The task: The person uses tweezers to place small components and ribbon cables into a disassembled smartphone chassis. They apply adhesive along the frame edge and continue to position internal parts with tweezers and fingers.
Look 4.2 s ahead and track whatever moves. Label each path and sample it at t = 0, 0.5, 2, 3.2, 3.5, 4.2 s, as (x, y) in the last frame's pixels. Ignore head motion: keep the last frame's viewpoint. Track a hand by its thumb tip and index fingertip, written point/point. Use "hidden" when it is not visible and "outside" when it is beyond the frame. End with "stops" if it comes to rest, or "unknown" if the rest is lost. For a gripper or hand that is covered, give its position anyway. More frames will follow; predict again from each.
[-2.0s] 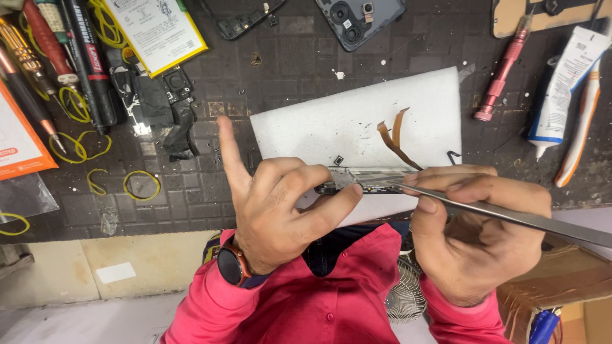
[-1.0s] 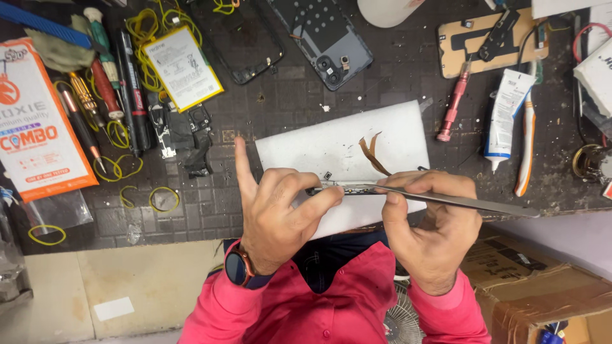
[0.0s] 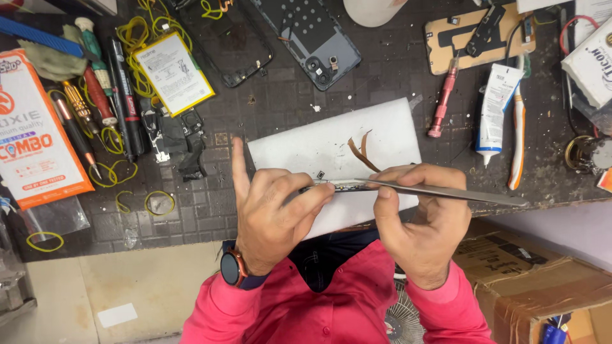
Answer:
smartphone chassis with orange ribbon cables: (356, 185) (351, 187) (383, 192) (357, 167) stops
metal tweezers: (446, 193) (434, 198) (428, 247) (385, 219) (389, 214) hidden
tiny black rectangular component: (320, 175) (320, 175) (320, 175) (268, 163) (275, 165) (280, 167)
left hand: (328, 194)/(328, 186) (328, 194)/(320, 182) (298, 192)/(300, 162) (272, 165)/(261, 169) (279, 167)/(265, 167) (285, 169)/(270, 170)
right hand: (384, 185)/(411, 174) (373, 184)/(399, 180) (402, 214)/(415, 208) (386, 183)/(386, 191) (373, 199)/(381, 183) (369, 206)/(387, 131)

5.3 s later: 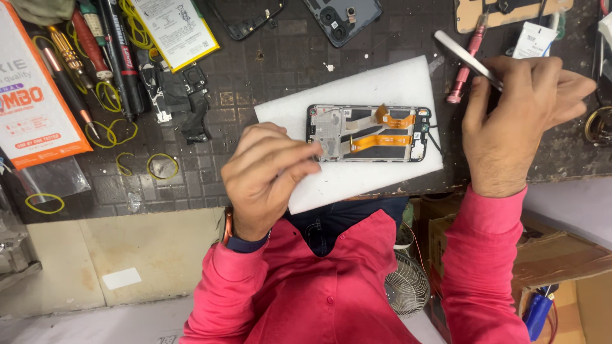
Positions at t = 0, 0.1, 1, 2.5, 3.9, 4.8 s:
metal tweezers: (475, 64) (471, 65) (460, 54) stops
tiny black rectangular component: (318, 158) (321, 159) (341, 175) hidden (326, 154) (352, 144)
left hand: (324, 167)/(314, 146) (333, 183)/(326, 159) (342, 188)/(329, 165) (257, 177)/(301, 152) (318, 156)/(310, 145) (292, 144)/(295, 145)
right hand: (487, 99)/(488, 88) (485, 100)/(486, 87) (334, 188)/(338, 180) (325, 139)/(324, 121) (324, 153)/(341, 145) (366, 149)/(364, 145)

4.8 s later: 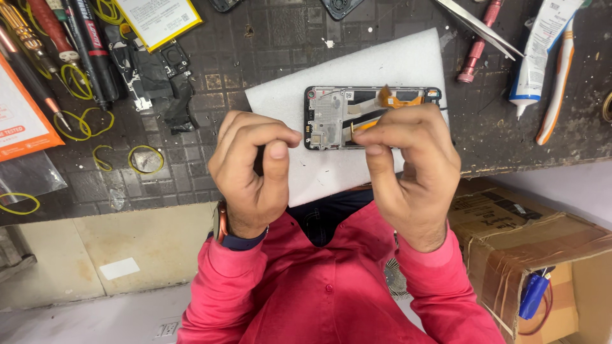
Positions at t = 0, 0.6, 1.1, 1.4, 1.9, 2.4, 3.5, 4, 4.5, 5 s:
smartphone chassis with orange ribbon cables: (372, 117) (372, 117) (372, 117) (372, 117) (372, 117) (372, 117) (368, 120) (368, 133) stops
tiny black rectangular component: (352, 132) (312, 117) (307, 116) (310, 113) (309, 118) (308, 116) (307, 135) stops
left hand: (286, 135)/(289, 135) (269, 139)/(283, 134) (261, 143)/(283, 134) (262, 142)/(283, 134) (262, 140)/(282, 135) (263, 141)/(283, 136) (335, 193)/(323, 187) (331, 197)/(322, 190) (333, 194)/(320, 191) (332, 197)/(312, 205)
right hand: (367, 138)/(365, 134) (317, 127)/(322, 110) (310, 124)/(311, 108) (311, 122)/(316, 104) (313, 123)/(316, 111) (314, 118)/(317, 110) (375, 159)/(383, 87) (381, 163)/(373, 99) (425, 129)/(451, 88) (545, 105)/(549, 108)

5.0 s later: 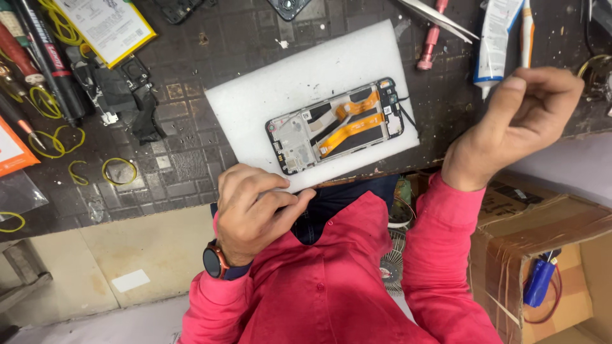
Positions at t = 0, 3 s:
left hand: (310, 193)/(288, 203) (281, 35)/(277, 28)

